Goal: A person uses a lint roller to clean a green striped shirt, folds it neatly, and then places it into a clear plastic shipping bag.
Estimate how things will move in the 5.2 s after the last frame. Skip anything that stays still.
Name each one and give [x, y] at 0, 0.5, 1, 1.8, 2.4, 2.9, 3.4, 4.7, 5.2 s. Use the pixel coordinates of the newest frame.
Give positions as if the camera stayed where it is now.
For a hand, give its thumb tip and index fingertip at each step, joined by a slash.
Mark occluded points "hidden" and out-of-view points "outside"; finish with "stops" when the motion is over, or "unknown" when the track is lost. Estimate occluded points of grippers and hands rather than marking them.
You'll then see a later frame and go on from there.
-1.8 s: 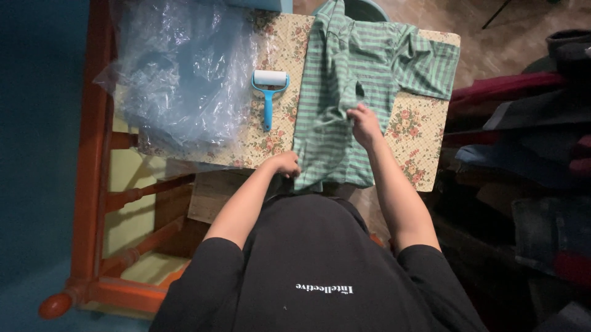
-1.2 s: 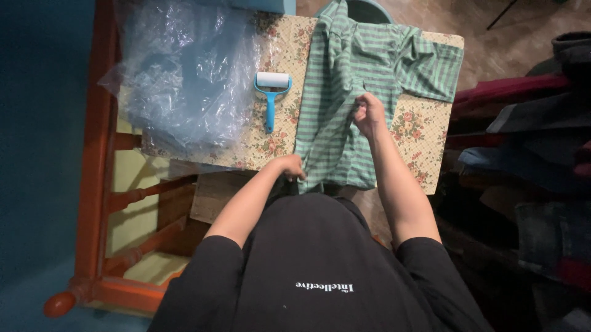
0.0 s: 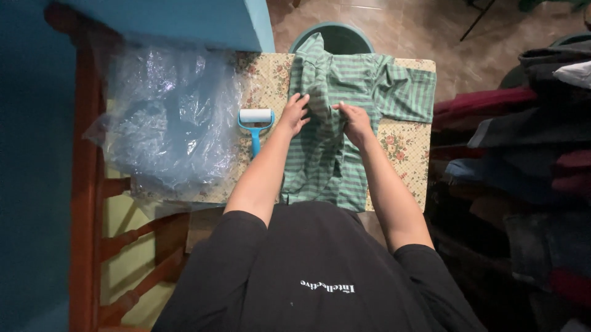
green striped shirt: [332, 124] [331, 123] [330, 124] [331, 126] [333, 120] [332, 116] stops
left hand: [308, 94]/[298, 94] [306, 85]/[303, 84] [310, 82]/[305, 80] [309, 133]/[300, 119] [297, 162]/[294, 161] [287, 168]/[289, 164] [294, 184]/[297, 181] [286, 178]/[283, 180] [286, 182]/[283, 186]
right hand: [337, 104]/[333, 105] [329, 108]/[328, 103] [347, 98]/[350, 95] [337, 126]/[354, 115] [329, 148]/[334, 148] [332, 145]/[334, 149] [315, 189]/[320, 184] [320, 175]/[322, 168] [326, 169]/[328, 164]

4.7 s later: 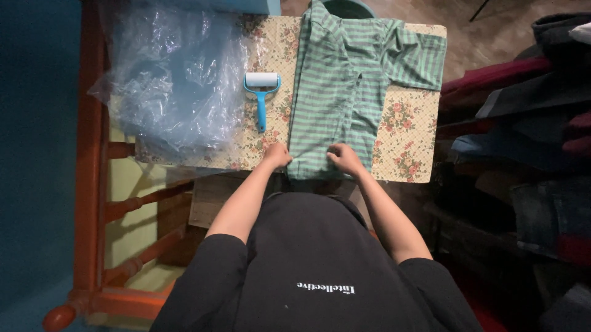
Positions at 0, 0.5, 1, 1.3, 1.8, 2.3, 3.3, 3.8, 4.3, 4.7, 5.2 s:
blue lint roller: [261, 93] [261, 93] [261, 91] [272, 95] [314, 107] [312, 58] [309, 39] [326, 116] [332, 79] [318, 67] [313, 24]
left hand: [291, 159]/[288, 160] [291, 161]/[288, 165] [267, 112]/[258, 105] [286, 112]/[279, 109] [306, 135]/[304, 123] [297, 136]/[296, 121] [294, 130]/[300, 117] [299, 154]/[298, 118] stops
right hand: [326, 154]/[328, 147] [332, 148]/[334, 144] [332, 148]/[334, 143] [330, 139]/[336, 133] [318, 137]/[322, 123] [311, 82]/[316, 79] [309, 64]/[318, 59] [323, 140]/[330, 132] [326, 102]/[335, 91] [317, 90]/[325, 77] [307, 43]/[316, 42]

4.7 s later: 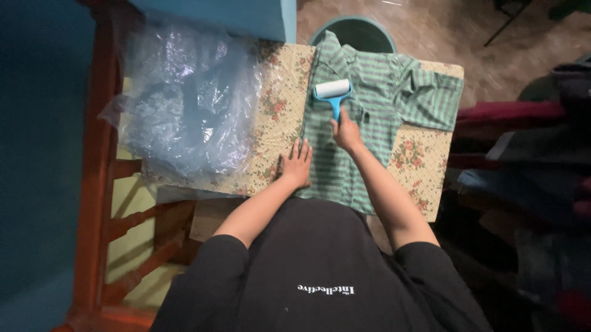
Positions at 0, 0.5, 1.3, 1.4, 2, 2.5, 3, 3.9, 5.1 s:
green striped shirt: [355, 124] [355, 124] [355, 124] [355, 124] [346, 124] [343, 123] [340, 119] [340, 116] [339, 125]
blue lint roller: [335, 101] [333, 57] [427, 153] [428, 155] [425, 158] stops
left hand: [309, 183]/[310, 148] [309, 183]/[310, 148] [305, 173]/[303, 153] [305, 172]/[302, 153] [299, 163]/[303, 150] [296, 166]/[303, 149] [297, 155]/[302, 137] [296, 155]/[293, 149] [304, 191]/[295, 174]
right hand: [332, 120]/[341, 108] [325, 73]/[334, 71] [416, 165]/[426, 164] [413, 168]/[436, 162] [346, 160]/[367, 135] [348, 136]/[364, 115] [346, 120]/[358, 94] [330, 147]/[343, 124] [407, 176]/[425, 169]

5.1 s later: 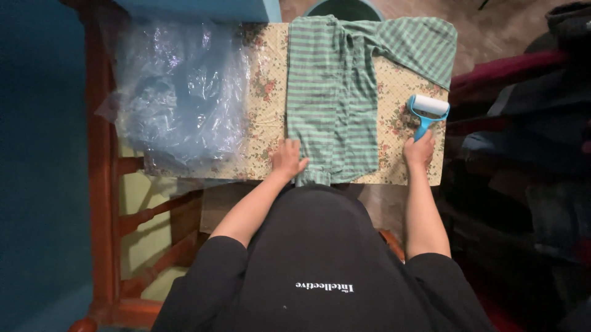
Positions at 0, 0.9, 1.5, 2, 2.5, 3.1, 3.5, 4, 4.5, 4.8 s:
blue lint roller: [427, 118] [416, 119] [390, 112] [337, 140] [334, 138] [327, 105] [327, 125] [319, 110] [316, 152] [318, 100]
left hand: [308, 162]/[297, 145] [329, 177]/[326, 173] [328, 180]/[324, 176] [323, 180]/[323, 167] [307, 175]/[305, 178] [306, 174]/[296, 171] [307, 171]/[306, 149] [307, 165]/[305, 146] [309, 169]/[284, 134] [305, 169]/[292, 132]
right hand: [412, 138]/[429, 129] [399, 139]/[410, 133] [378, 134]/[384, 128] [335, 161]/[340, 153] [333, 160]/[339, 152] [325, 123]/[330, 119] [321, 145]/[333, 134] [317, 128]/[322, 124] [316, 171]/[323, 164] [318, 117]/[322, 115]

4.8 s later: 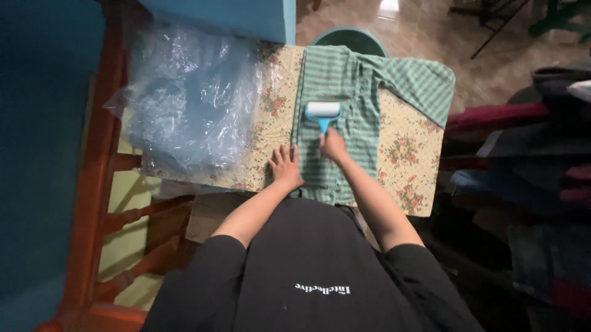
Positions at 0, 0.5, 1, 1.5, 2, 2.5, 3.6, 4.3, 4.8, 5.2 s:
green striped shirt: [342, 117] [342, 117] [342, 117] [339, 116] [340, 122] [337, 123] [339, 123] [334, 121] [330, 120] [326, 116]
blue lint roller: [323, 119] [322, 103] [268, 122] stops
left hand: [303, 183]/[294, 146] [305, 145]/[298, 142] [274, 126]/[270, 129] [300, 161]/[289, 158] [289, 177]/[287, 176] [277, 192]/[275, 190] [303, 162]/[294, 161] [340, 68]/[328, 78] [337, 46]/[336, 57] [317, 32]/[321, 44]
right hand: [320, 135]/[325, 134] [316, 119]/[324, 117] [309, 152]/[312, 143] [369, 164]/[385, 154] [364, 187]/[382, 172] [363, 181]/[366, 180] [460, 89]/[458, 92] [351, 129]/[356, 110] [352, 192]/[358, 190] [337, 196]/[343, 180]

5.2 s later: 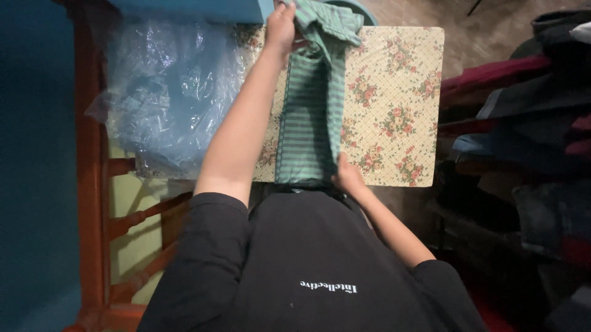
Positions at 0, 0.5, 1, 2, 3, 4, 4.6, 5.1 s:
left hand: [291, 3]/[296, 16] [264, 40]/[254, 35] [286, 167]/[281, 154] [315, 171]/[307, 175] [305, 174]/[290, 176] [322, 111]/[317, 103] [291, 96]/[290, 98] [297, 87]/[294, 82]
right hand: [335, 176]/[339, 159] [300, 170]/[301, 166] [321, 165]/[324, 158] [316, 188]/[319, 185] [323, 169]/[333, 146] [326, 169]/[327, 167] [324, 151]/[327, 148] [309, 64]/[318, 49]

